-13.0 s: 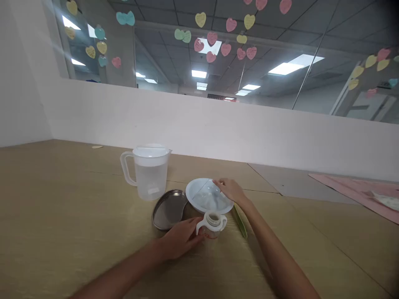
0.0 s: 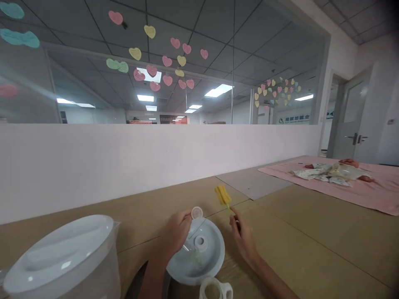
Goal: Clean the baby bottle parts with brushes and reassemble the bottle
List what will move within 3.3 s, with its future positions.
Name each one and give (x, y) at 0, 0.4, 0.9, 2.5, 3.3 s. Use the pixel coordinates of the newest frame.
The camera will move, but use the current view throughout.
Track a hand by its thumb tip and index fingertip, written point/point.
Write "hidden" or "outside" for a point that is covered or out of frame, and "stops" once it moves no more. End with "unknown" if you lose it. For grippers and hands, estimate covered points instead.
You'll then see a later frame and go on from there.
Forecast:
yellow sponge brush with green handle: (226, 203) (221, 213) (222, 212) (215, 222) (220, 220)
clear bottle cap: hidden hidden hidden (188, 241) (201, 225)
weighted straw with round top: (196, 214) (203, 211) (208, 212) hidden hidden
left hand: (193, 213)/(197, 226) (206, 212)/(208, 208) (209, 204)/(215, 200) unknown
right hand: (232, 218)/(230, 210) (228, 232)/(222, 219) (230, 236)/(224, 220) (233, 233)/(227, 226) (230, 236)/(226, 229)

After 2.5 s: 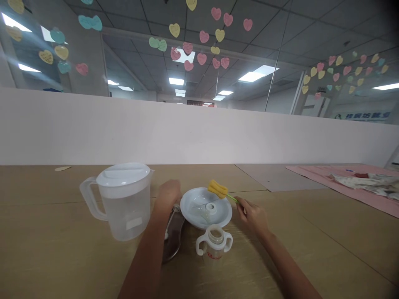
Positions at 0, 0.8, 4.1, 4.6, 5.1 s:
clear bottle cap: (198, 202) (212, 187) (170, 202) stops
right hand: (240, 205)/(235, 199) (236, 205)/(233, 201) (240, 206)/(240, 212) stops

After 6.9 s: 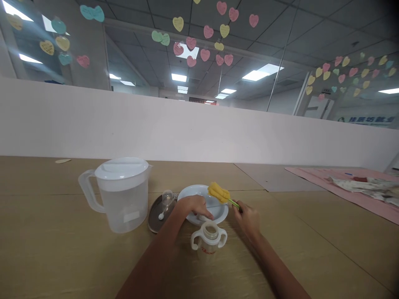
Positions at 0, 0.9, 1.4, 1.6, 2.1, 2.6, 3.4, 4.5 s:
white screw collar ring: hidden (208, 189) (204, 191) (179, 195) (170, 213) (172, 211) hidden hidden
clear silicone nipple: hidden (210, 183) (208, 185) (201, 192) (185, 208) (171, 221) hidden hidden

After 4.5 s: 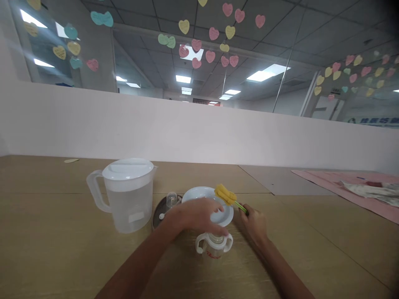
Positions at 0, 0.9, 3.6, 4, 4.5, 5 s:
yellow sponge brush with green handle: (230, 199) (256, 192) (241, 221) stops
baby bottle with white handles: (214, 243) (204, 187) (218, 240) stops
weighted straw with round top: (164, 214) hidden hidden hidden (192, 197) (199, 227)
left hand: (224, 233)/(220, 215) (213, 201)/(209, 178) unknown
right hand: (243, 208)/(241, 206) (257, 206)/(256, 210) (223, 195)/(232, 201) (222, 191)/(229, 200) (220, 189)/(225, 197) (219, 189)/(224, 194)

